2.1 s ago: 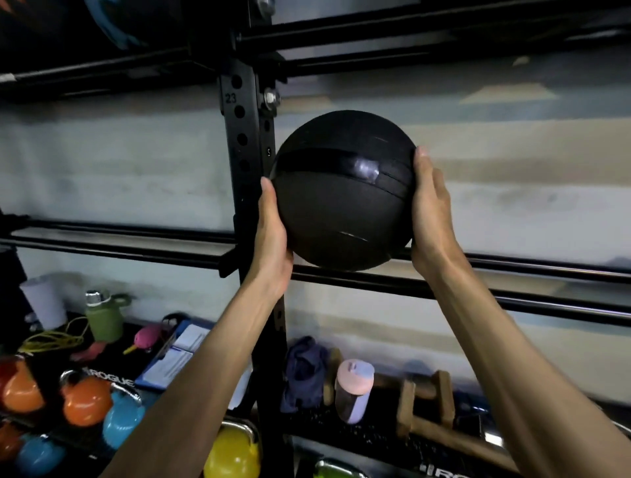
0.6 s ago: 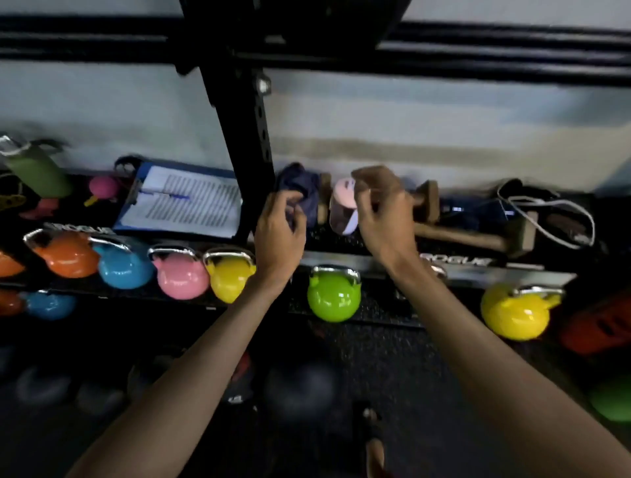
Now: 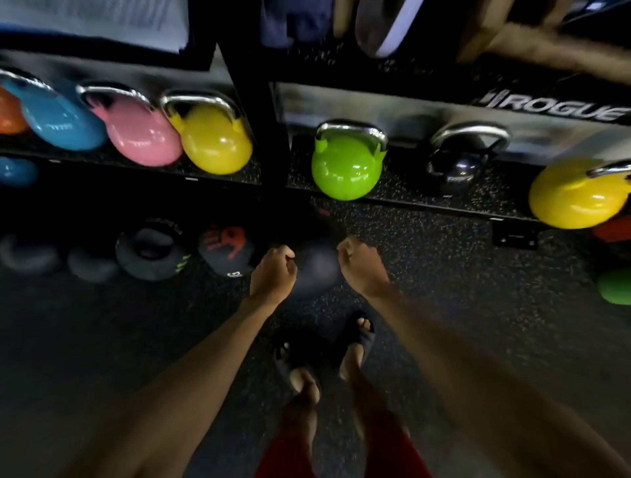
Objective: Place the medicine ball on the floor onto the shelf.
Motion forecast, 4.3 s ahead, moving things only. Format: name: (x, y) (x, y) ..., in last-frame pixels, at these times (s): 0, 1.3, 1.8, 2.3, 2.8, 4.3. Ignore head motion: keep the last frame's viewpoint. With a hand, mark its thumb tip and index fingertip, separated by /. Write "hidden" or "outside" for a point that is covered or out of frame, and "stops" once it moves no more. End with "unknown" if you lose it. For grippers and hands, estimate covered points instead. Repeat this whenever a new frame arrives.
large black 8KG wall ball: (308, 254) (313, 276) (315, 280) (314, 295) (312, 315) hidden
left hand: (289, 261)/(292, 256) (303, 285)/(293, 280) (278, 260)/(278, 274) unknown
right hand: (343, 250)/(339, 254) (348, 257)/(356, 264) (355, 260)/(360, 268) unknown

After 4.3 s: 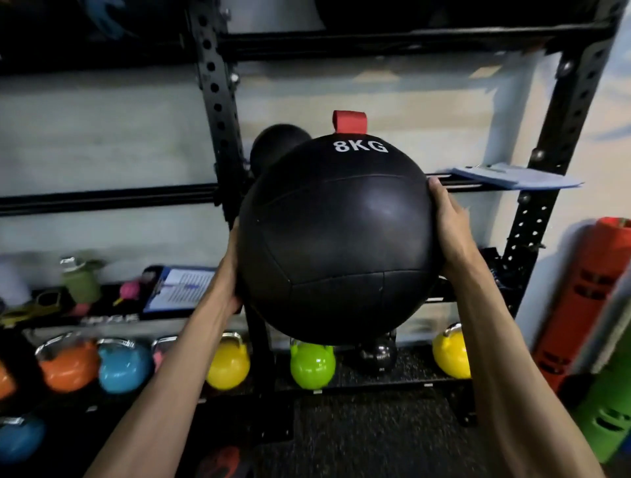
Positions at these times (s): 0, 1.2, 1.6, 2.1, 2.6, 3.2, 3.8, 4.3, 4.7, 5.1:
large black 8KG wall ball: (340, 239) (360, 148) (363, 150) (364, 144) (371, 125) stops
black medicine ball with red handprint: (223, 464) (223, 464) (223, 464) (223, 464) (223, 464) (223, 464) (223, 464) (223, 464) (222, 468) outside
left hand: (250, 220)/(270, 228) (318, 116)/(324, 116) (338, 104)/(334, 98) (334, 114)/(330, 109) (216, 294)/(214, 297) (149, 438)/(145, 445) (179, 453)/(174, 466) outside (192, 464)/outside (195, 459)/outside
right hand: (431, 173)/(414, 183) (425, 67)/(413, 83) (409, 78)/(400, 87) (401, 89)/(405, 83) (245, 262)/(243, 265) (194, 422)/(199, 429) (212, 450)/(216, 459) outside (240, 435)/(256, 441) (235, 443)/(252, 450)

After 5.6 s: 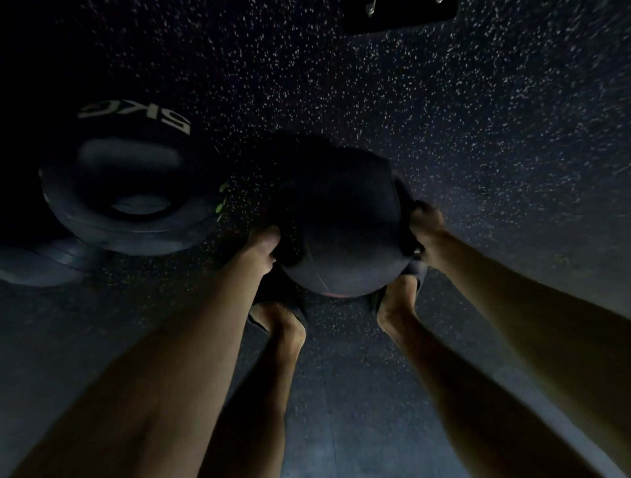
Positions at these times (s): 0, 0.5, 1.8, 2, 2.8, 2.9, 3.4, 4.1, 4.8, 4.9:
black medicine ball with red handprint: (342, 223) (334, 268) hidden hidden hidden hidden hidden hidden hidden hidden
left hand: (282, 228)/(285, 230) (258, 275)/(267, 276) unknown
right hand: (397, 209)/(400, 213) (412, 261)/(414, 252) unknown

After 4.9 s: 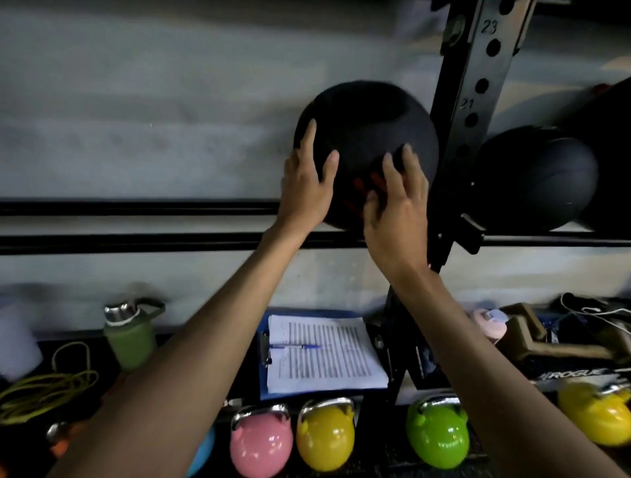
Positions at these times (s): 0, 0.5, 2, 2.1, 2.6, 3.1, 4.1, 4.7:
black medicine ball with red handprint: (366, 156) (369, 170) stops
black 5KG medicine ball with green handprint: outside outside outside outside outside outside (64, 471) (100, 241)
left hand: (335, 156)/(312, 127) (252, 285)/(261, 268) outside outside outside outside outside outside
right hand: (380, 189)/(396, 151) (301, 303)/(297, 276) outside outside outside outside (101, 422)/(121, 425) (125, 183)/(140, 209)

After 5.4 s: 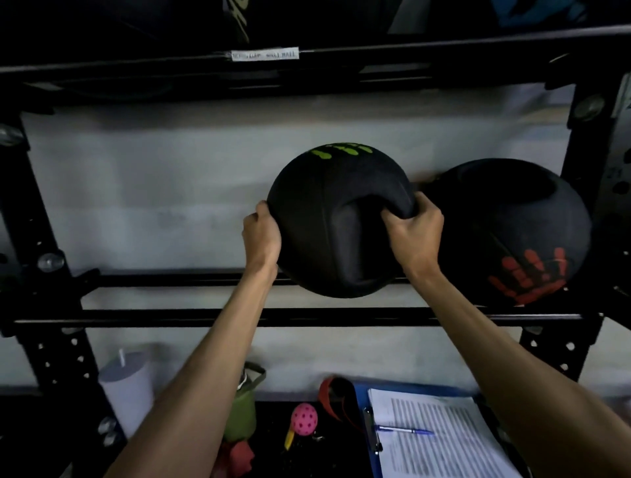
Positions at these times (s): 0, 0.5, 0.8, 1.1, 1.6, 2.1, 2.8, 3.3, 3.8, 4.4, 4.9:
black 5KG medicine ball with green handprint: (343, 220) (350, 230) (353, 226) (343, 223) (312, 220) (305, 225) (347, 227) (328, 223) (302, 242) stops
left hand: (260, 208)/(280, 217) (275, 212)/(295, 222) (278, 214)/(293, 221) (274, 253)/(272, 246) (263, 299)/(240, 261) (231, 260)/(234, 275) (294, 221)/(280, 209) (266, 266)/(256, 251) outside outside outside
right hand: (385, 211)/(389, 205) (389, 231)/(393, 228) (393, 239)/(401, 228) (380, 286)/(398, 258) (320, 293)/(345, 262) (321, 269)/(348, 248) (382, 260)/(407, 247) (352, 301)/(368, 271) outside outside outside

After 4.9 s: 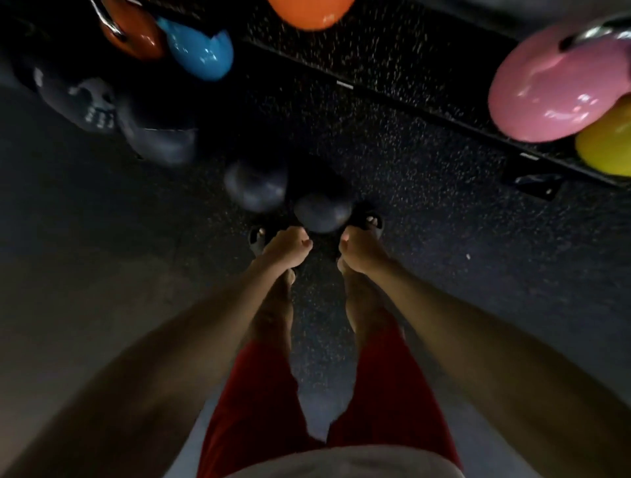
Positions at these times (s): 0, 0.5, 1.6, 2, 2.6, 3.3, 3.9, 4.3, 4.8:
small black textured medicine ball: (323, 206) (323, 206) (286, 217) (236, 189) hidden hidden hidden hidden hidden
left hand: (309, 240)/(305, 243) (294, 213)/(295, 224) (221, 184)/(258, 209) (61, 98)/(176, 157) unknown
right hand: (342, 240)/(343, 244) (350, 188)/(357, 198) (347, 199)/(341, 208) (376, 189)/(360, 176) unknown

